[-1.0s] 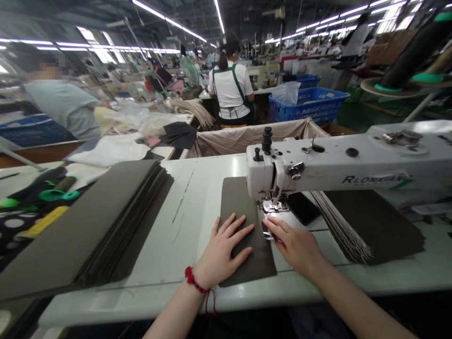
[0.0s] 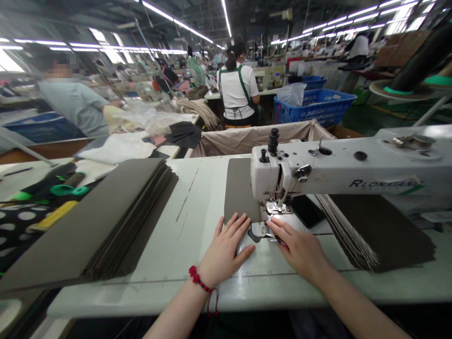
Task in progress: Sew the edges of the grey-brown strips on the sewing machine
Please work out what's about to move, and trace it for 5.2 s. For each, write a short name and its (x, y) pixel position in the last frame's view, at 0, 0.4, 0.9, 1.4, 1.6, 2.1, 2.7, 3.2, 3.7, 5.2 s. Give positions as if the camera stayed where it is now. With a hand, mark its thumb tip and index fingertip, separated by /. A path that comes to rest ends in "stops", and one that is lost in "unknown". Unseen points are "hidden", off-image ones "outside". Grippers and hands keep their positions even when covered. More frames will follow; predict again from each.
grey-brown fabric strip: (240, 188) (240, 182) (240, 182) (240, 180) (233, 195) (201, 273) (252, 274) (253, 273) hidden outside
metal thread snips: hidden hidden hidden hidden hidden (333, 271) (321, 322) (329, 304) (330, 304) (384, 295)
right hand: (284, 241)/(268, 222) (284, 241)/(268, 222) (283, 241)/(269, 222) (284, 242)/(270, 224) (284, 242)/(271, 225) (322, 266)/(309, 268) (323, 335)/outside (331, 315)/(327, 312) (334, 316)/(329, 318) (366, 311)/(350, 301)

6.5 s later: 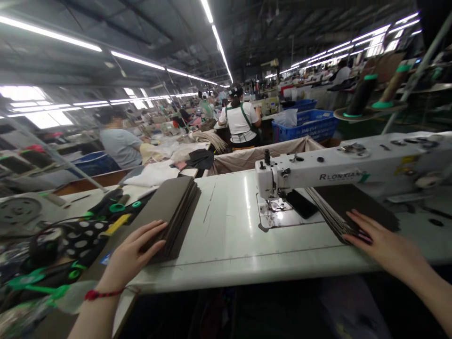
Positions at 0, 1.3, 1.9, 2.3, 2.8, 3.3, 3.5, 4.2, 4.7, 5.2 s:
grey-brown fabric strip: (355, 207) (258, 273) (267, 271) (267, 269) (267, 266) (263, 255) (262, 247) (256, 217) (251, 203) (249, 193)
left hand: (162, 244)/(166, 226) (256, 255)/(261, 233) (265, 251)/(268, 226) (265, 251)/(268, 225) (264, 249)/(267, 225) (263, 245)/(265, 223) (263, 245)/(266, 223) (262, 244)/(264, 223) (262, 240)/(265, 220) (263, 227)/(262, 208)
right hand: (348, 234)/(348, 213) (280, 227)/(267, 214) (284, 227)/(271, 215) stops

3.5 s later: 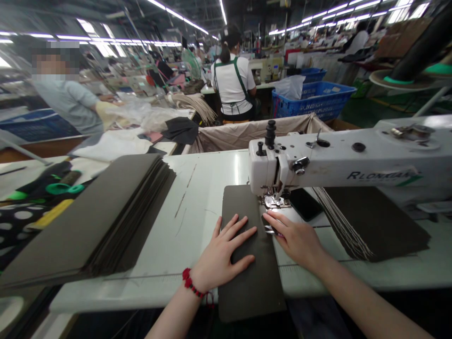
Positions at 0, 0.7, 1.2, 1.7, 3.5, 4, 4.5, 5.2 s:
grey-brown fabric strip: (249, 247) (245, 210) (240, 193) (238, 180) (220, 228) (206, 268) (219, 286) (240, 281)
left hand: (251, 258)/(257, 229) (250, 256)/(256, 228) (251, 251)/(256, 223) (253, 232)/(254, 205) (230, 249)/(229, 230) (221, 300)/(216, 270) (177, 324)/(206, 300) (306, 305)/(310, 302)

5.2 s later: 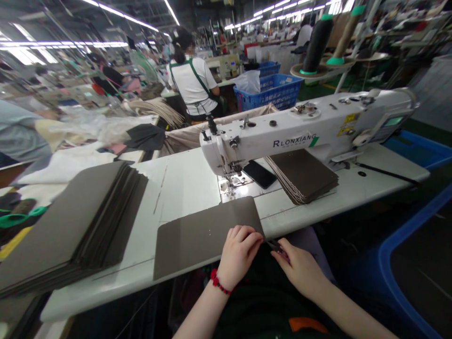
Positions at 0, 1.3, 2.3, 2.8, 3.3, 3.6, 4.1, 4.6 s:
grey-brown fabric strip: (208, 236) (213, 235) (215, 268) (69, 215) (63, 224) stops
grey-brown fabric strip: (306, 172) (306, 172) (306, 172) (306, 172) (306, 172) (291, 185) (220, 255) (217, 237)
metal thread snips: (275, 247) (269, 245) (273, 206) (284, 210) hidden hidden hidden hidden
left hand: (261, 242)/(265, 240) (195, 270)/(199, 251) (109, 256)/(125, 256) (42, 256)/(59, 236) (108, 264)/(105, 245) (208, 239)/(216, 224) (226, 251)/(233, 235) (218, 223)/(222, 205)
right hand: (276, 252)/(278, 255) (266, 243)/(257, 233) (266, 214)/(265, 217) (277, 214)/(274, 214) unknown

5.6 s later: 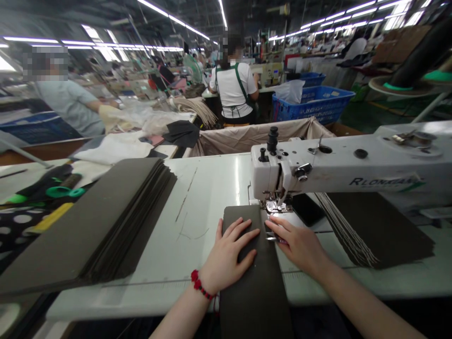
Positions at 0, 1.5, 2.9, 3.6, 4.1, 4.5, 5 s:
grey-brown fabric strip: (252, 273) (245, 208) (240, 180) (239, 181) (219, 282) (216, 297) (253, 286)
metal thread snips: hidden hidden hidden hidden hidden (334, 288) (331, 316)
left hand: (252, 250)/(260, 232) (251, 248)/(258, 229) (257, 249)/(254, 220) (262, 219)/(254, 197) (223, 254)/(224, 233) (220, 281)/(240, 260) (247, 272)/(270, 258)
right hand: (282, 238)/(267, 222) (283, 239)/(266, 222) (282, 239)/(267, 223) (282, 238)/(268, 222) (285, 239)/(271, 226) (322, 287)/(316, 295) (330, 326)/(327, 326)

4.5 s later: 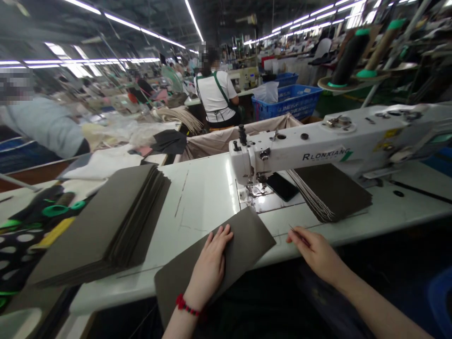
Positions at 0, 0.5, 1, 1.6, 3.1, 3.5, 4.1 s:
grey-brown fabric strip: (214, 259) (239, 246) (239, 247) (255, 244) (102, 212) (101, 217) (101, 217)
grey-brown fabric strip: (333, 189) (333, 189) (333, 189) (333, 189) (333, 189) (333, 189) (270, 260)
metal thread snips: (299, 236) (305, 262) (307, 253) (328, 231) (332, 242) (340, 223) hidden
left hand: (217, 254)/(233, 236) (239, 243)/(256, 229) (244, 240)/(256, 230) (197, 265)/(203, 255) (96, 261)/(103, 241) (102, 260)/(101, 241) (268, 263)/(275, 237)
right hand: (291, 237)/(289, 245) (303, 267)/(303, 270) (308, 260)/(307, 264) (311, 231)/(306, 231) (323, 245)/(314, 225) (337, 219)/(328, 203) (255, 329)/(258, 328)

